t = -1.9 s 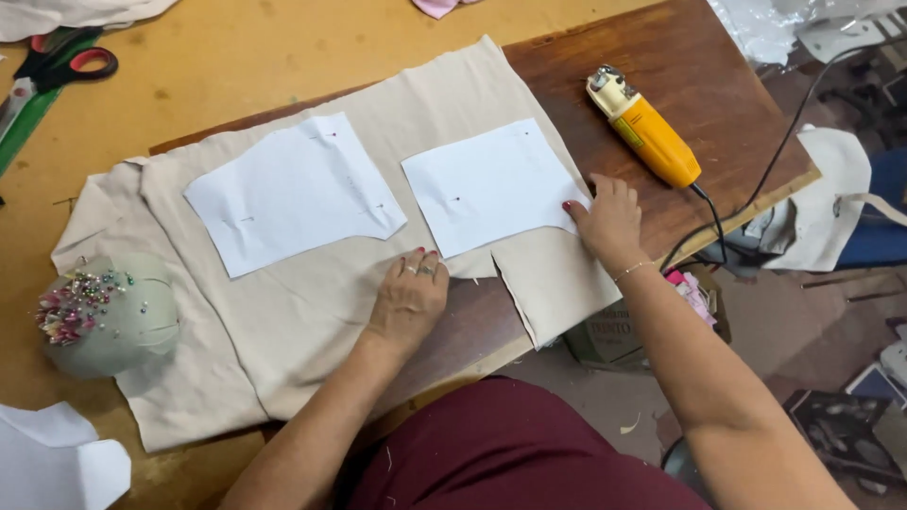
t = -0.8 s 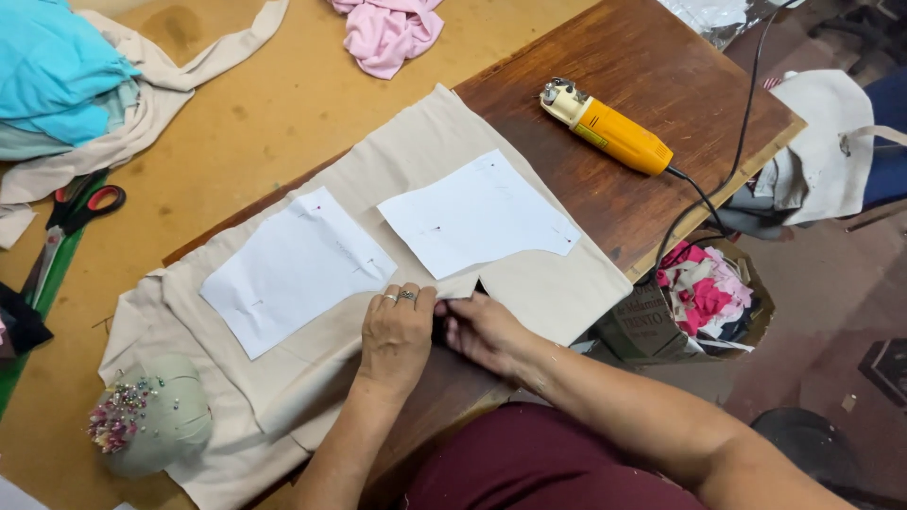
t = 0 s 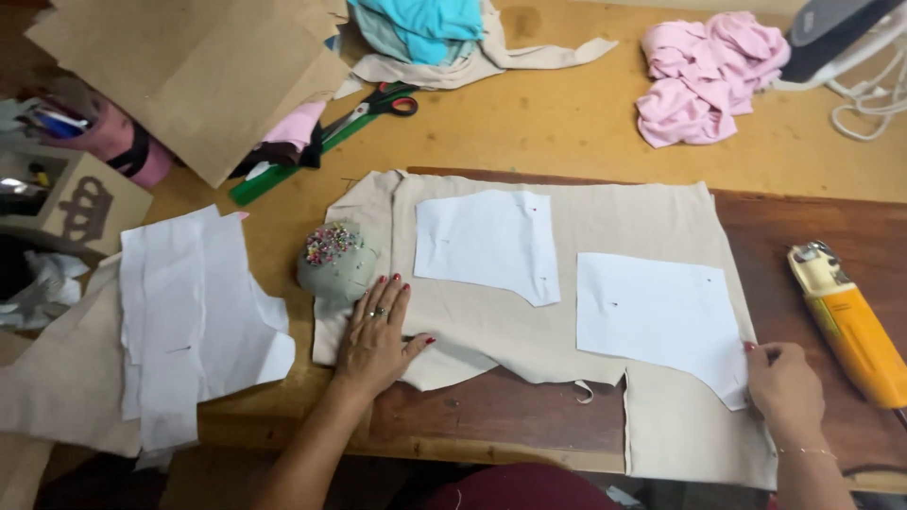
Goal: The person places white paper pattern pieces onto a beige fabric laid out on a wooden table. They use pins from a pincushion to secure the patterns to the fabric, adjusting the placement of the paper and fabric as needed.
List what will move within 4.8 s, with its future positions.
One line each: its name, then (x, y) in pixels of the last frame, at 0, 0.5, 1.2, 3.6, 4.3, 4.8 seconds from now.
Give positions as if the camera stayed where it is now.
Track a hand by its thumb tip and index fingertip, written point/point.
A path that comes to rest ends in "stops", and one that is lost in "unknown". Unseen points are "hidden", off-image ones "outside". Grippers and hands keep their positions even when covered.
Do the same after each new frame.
green plastic ruler: (312, 146) (312, 146) (343, 124) hidden (432, 267) (319, 270)
left hand: (434, 336)/(409, 284) (399, 390)/(381, 356) (279, 185)/(278, 169) outside outside (89, 327)/(40, 309)
right hand: (760, 346)/(766, 354) (716, 321)/(742, 302) (353, 292)/(349, 279) unknown

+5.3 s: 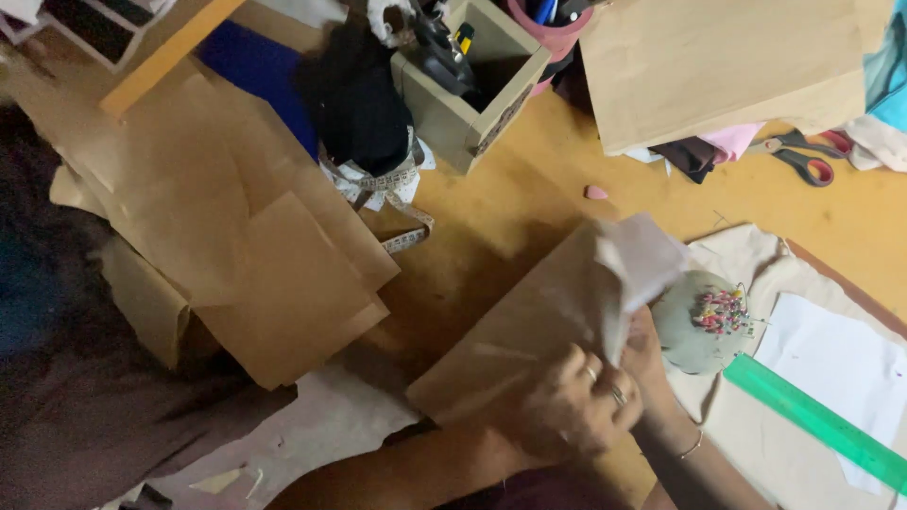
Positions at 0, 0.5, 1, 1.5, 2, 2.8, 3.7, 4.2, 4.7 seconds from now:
stack of white patterns pinned to a cut beige piece: (553, 319) (585, 325) (479, 280) (476, 281) (477, 268) (487, 277) stops
large brown paper sheet: (723, 68) (723, 68) (723, 68) (723, 68) (723, 68) (723, 68) outside outside outside
left hand: (609, 378)/(613, 375) (542, 316)/(559, 304) (441, 289)/(431, 269) (416, 296)/(406, 294) (459, 340)/(449, 344) (484, 284)/(487, 289) (689, 159)/(743, 137) (736, 2)/outside outside
right hand: (563, 313)/(567, 281) (583, 323)/(609, 287) (551, 327)/(576, 286) (550, 361)/(553, 339) (534, 391)/(532, 380) (667, 416)/(671, 401) (663, 355)/(665, 327) (655, 380)/(654, 347) (664, 397)/(656, 370)

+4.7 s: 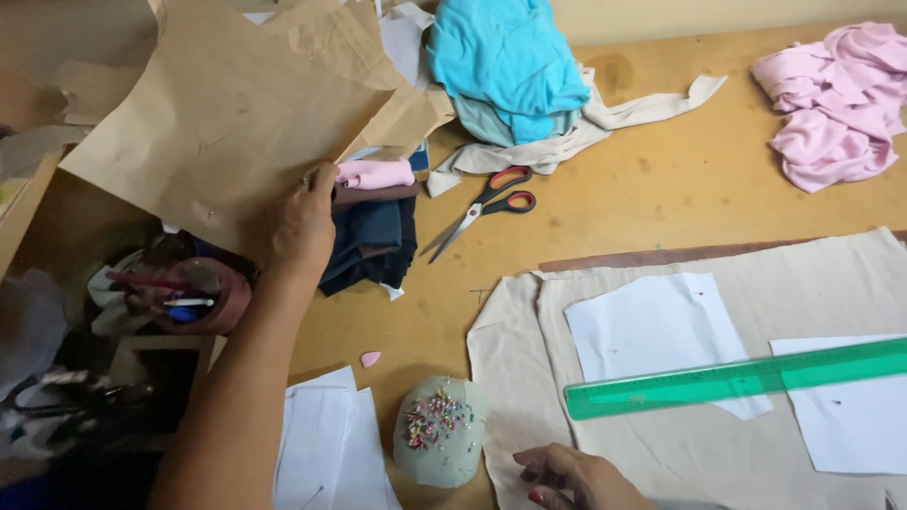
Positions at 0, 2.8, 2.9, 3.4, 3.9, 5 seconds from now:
green plastic ruler: (758, 377) (758, 377) (758, 377) (761, 385) outside (797, 413)
dark blue pencil: hidden (816, 272) (815, 312) (793, 352) outside (850, 382)
large brown paper sheet: (227, 127) hidden hidden (339, 287) stops
right hand: (533, 492)/(520, 463) (822, 297)/(783, 271) (822, 348)/(795, 334) (804, 395)/(804, 387) outside (809, 465)/(810, 401)

